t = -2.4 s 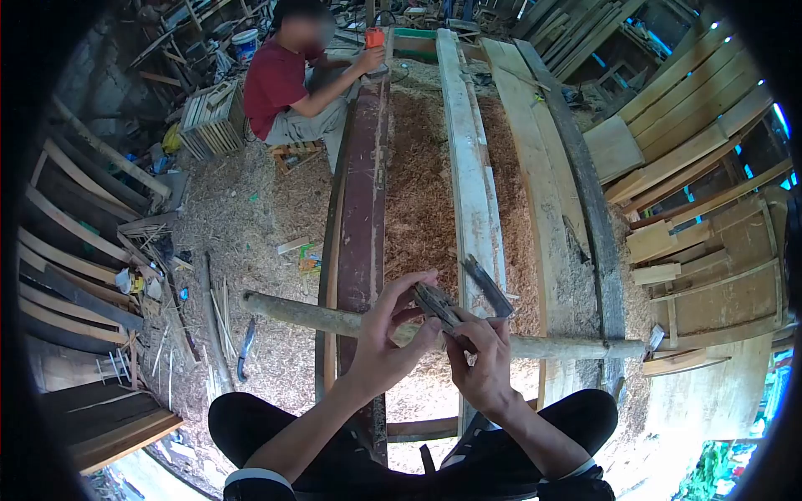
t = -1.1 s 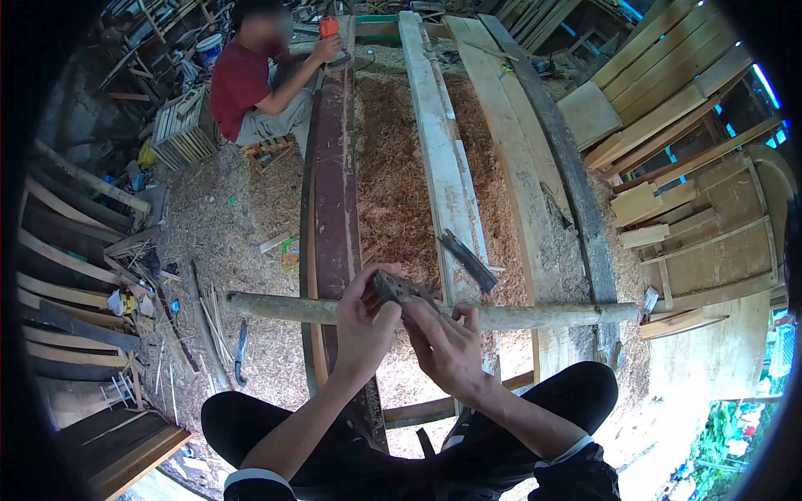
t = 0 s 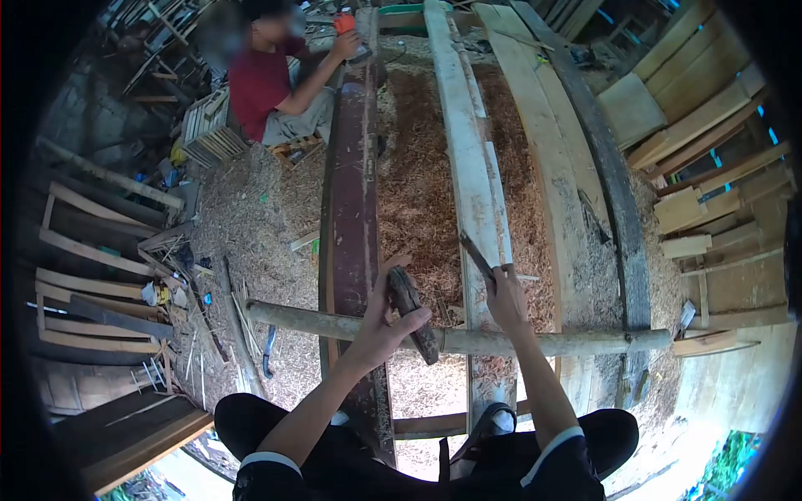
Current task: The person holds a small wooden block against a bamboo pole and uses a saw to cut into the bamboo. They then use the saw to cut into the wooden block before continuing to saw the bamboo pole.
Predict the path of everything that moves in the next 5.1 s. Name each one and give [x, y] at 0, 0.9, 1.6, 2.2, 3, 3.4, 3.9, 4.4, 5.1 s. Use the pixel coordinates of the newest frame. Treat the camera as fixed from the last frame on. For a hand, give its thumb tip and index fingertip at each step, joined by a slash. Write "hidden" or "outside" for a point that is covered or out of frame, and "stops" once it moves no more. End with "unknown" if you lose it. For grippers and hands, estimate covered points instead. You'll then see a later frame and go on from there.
dark wooden saw handle: [411, 313] [306, 349] [321, 345] [322, 340] [330, 349] [327, 348] [334, 349] [365, 377] [368, 386]
metal saw blade: [479, 261] [386, 382] [401, 384] [404, 373] [398, 386] [395, 382] [402, 381] [404, 394] [404, 404]
left hand: [426, 307]/[406, 259] [319, 357]/[290, 298] [342, 356]/[306, 301] [339, 349]/[309, 296] [341, 360]/[314, 299] [341, 359]/[312, 301] [342, 356]/[324, 306] [353, 374]/[361, 334] [357, 390]/[365, 348]
right hand: [490, 277]/[494, 274] [403, 396]/[410, 395] [413, 397]/[421, 395] [419, 390]/[427, 393] [411, 398]/[423, 401] [419, 395]/[429, 399] [406, 384]/[421, 386] [391, 380]/[409, 384] [394, 393]/[412, 396]

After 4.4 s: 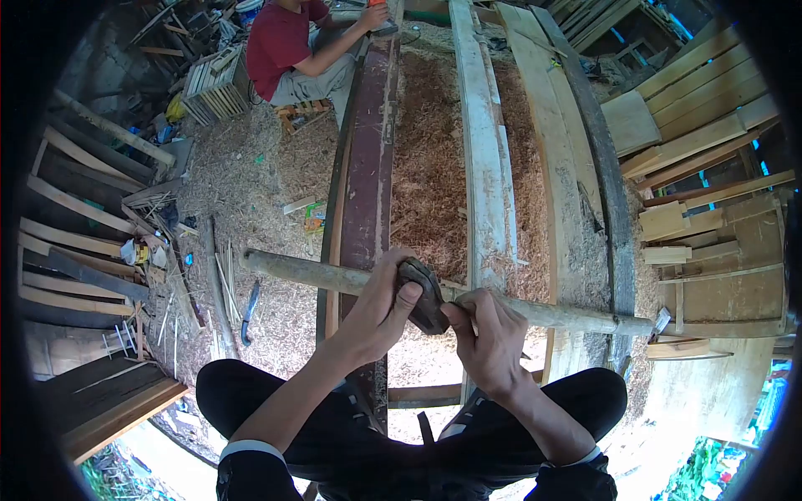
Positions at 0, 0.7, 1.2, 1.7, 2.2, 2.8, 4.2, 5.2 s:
dark wooden saw handle: [422, 296] [426, 304] [424, 304] [425, 309] [425, 295] [368, 246] [441, 306] [443, 299]
metal saw blade: [466, 311] [466, 322] [494, 340] [491, 339] [478, 322] [518, 319] hidden hidden
left hand: [419, 285]/[415, 255] [424, 301]/[418, 270] [435, 310]/[420, 277] [429, 298]/[416, 276] [435, 299]/[417, 267] [345, 211]/[357, 211] [428, 283]/[434, 270] [431, 281]/[431, 275]
right hand: [445, 303]/[463, 307] [444, 319]/[466, 319] [441, 319]/[462, 323] [442, 311]/[464, 316] [446, 304]/[466, 309] [494, 304]/[513, 308] [460, 323]/[482, 325] [462, 313]/[481, 317]

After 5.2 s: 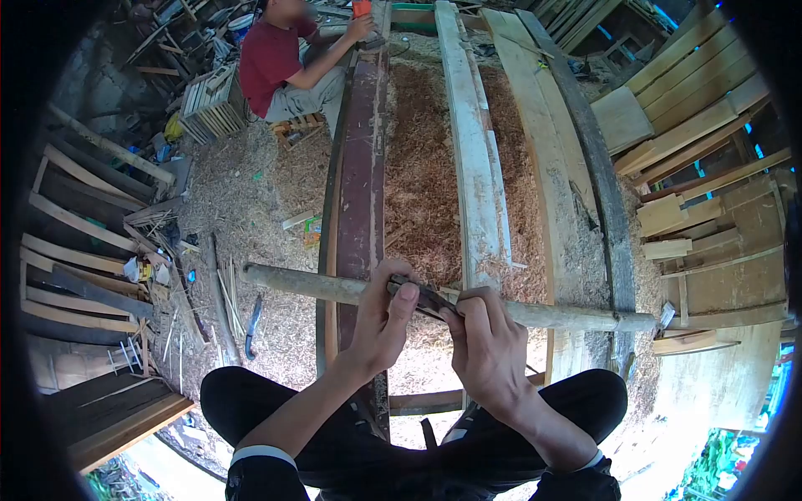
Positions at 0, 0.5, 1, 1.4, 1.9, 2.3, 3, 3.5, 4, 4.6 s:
dark wooden saw handle: [424, 298] [416, 313] [407, 326] [399, 288] [409, 308] [406, 308] [405, 312] [409, 322] [410, 336] [401, 322]
left hand: [410, 281]/[413, 276] [405, 280]/[406, 289] [399, 281]/[400, 295] [382, 265]/[392, 270] [383, 297]/[390, 288] [382, 295]/[389, 289] [396, 298]/[395, 299] [398, 294]/[394, 301] [404, 308]/[398, 312] [374, 306]/[381, 299]
right hand: [444, 311]/[462, 315] [434, 317]/[453, 325] [421, 326]/[440, 328] [438, 313]/[457, 319] [430, 328]/[449, 329] [429, 328]/[447, 328] [429, 325]/[439, 323] [430, 330]/[441, 327] [438, 349]/[441, 342] [428, 338]/[440, 331]

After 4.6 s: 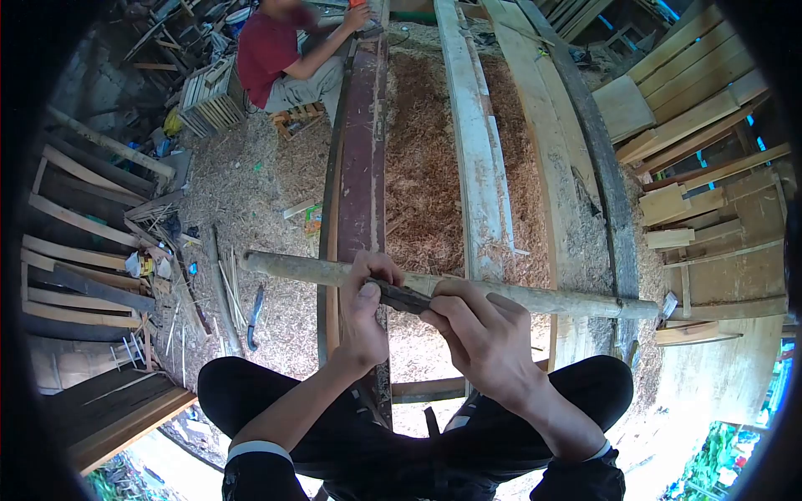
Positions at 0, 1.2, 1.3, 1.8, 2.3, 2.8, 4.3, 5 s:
metal saw blade: hidden [491, 329] [489, 331] hidden hidden hidden [484, 318] [481, 316]
left hand: [373, 280]/[381, 277] [384, 292]/[392, 286] [383, 292]/[389, 288] [372, 272]/[391, 281] [370, 272]/[388, 281] [370, 274]/[388, 277] [383, 275]/[390, 286] [387, 272]/[393, 277]
right hand: [430, 315]/[442, 307] [448, 323]/[442, 311] [438, 318]/[441, 309] [422, 315]/[435, 307] [430, 317]/[440, 314] [431, 313]/[439, 309] [430, 315]/[442, 308] [440, 312]/[444, 300]

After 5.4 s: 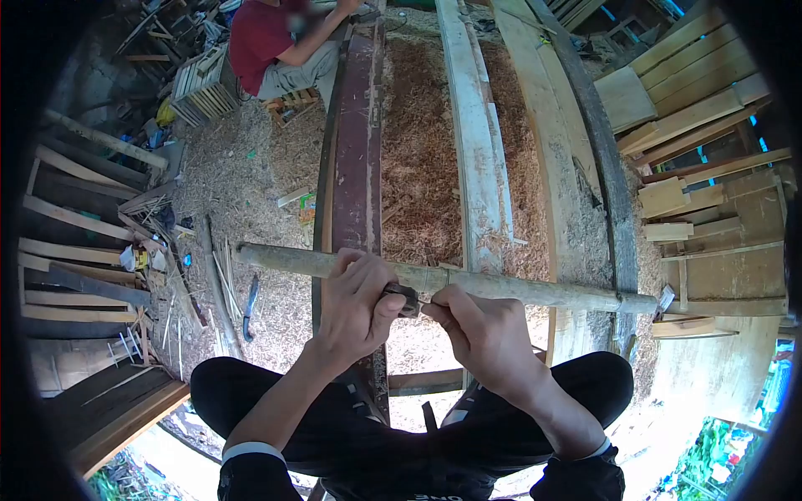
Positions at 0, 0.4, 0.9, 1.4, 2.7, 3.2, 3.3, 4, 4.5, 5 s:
dark wooden saw handle: [402, 301] [406, 308] [409, 321] [404, 297] [391, 285] [363, 282] [362, 284] [373, 289] stops
metal saw blade: [484, 328] [491, 327] [493, 328] [487, 318] [490, 297] [494, 286] [494, 286] [501, 299] [504, 297] [506, 285]
left hand: [412, 298]/[393, 280] [414, 291]/[396, 291] [420, 293]/[405, 301] [426, 296]/[403, 290] [401, 297]/[384, 270] [378, 283]/[362, 248] [378, 280]/[358, 241] [380, 269]/[366, 261] [385, 276]/[371, 268] [382, 271]/[369, 263]
right hand: [433, 307]/[449, 306] [433, 313]/[448, 308] [434, 318]/[448, 317] [438, 308]/[448, 301] [440, 287]/[441, 272] [452, 271]/[444, 251] [452, 270]/[446, 250] [456, 284]/[448, 267] [453, 283]/[446, 267] [448, 277]/[438, 261]

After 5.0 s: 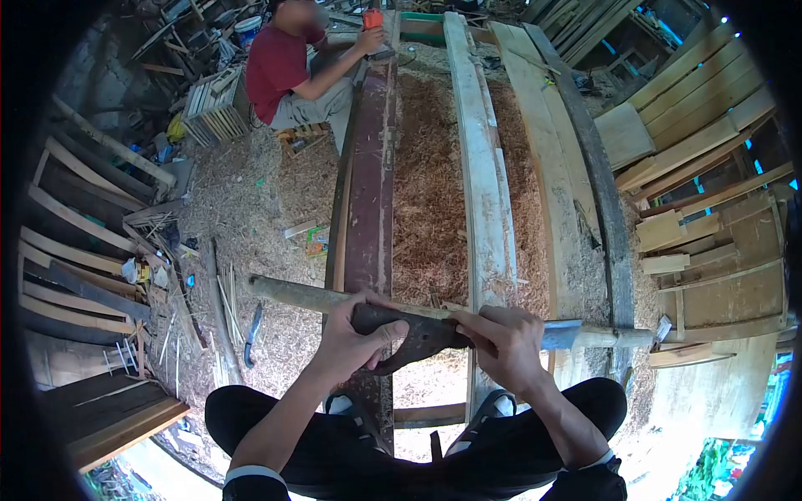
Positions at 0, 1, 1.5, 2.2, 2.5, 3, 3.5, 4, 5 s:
dark wooden saw handle: [403, 336] [415, 327] [411, 312] [419, 316] [420, 323] [421, 326] [419, 333] [418, 343] [407, 257]
metal saw blade: [516, 333] [522, 339] [516, 327] [532, 328] [529, 340] [537, 338] [533, 337] [523, 334] [474, 319]
left hand: [408, 321]/[394, 312] [424, 326]/[411, 302] [436, 327]/[409, 292] [434, 325]/[410, 268] [423, 326]/[405, 284] [432, 331]/[419, 287] [439, 348]/[425, 313] [429, 357]/[414, 327] [376, 251]/[378, 232]
right hand: [465, 326]/[458, 313] [459, 325]/[469, 319] [470, 299]/[479, 292] [498, 298]/[511, 281] [486, 317]/[502, 301] [490, 316]/[503, 298] [469, 328]/[477, 319] [451, 335]/[462, 332] [467, 288]/[465, 277]

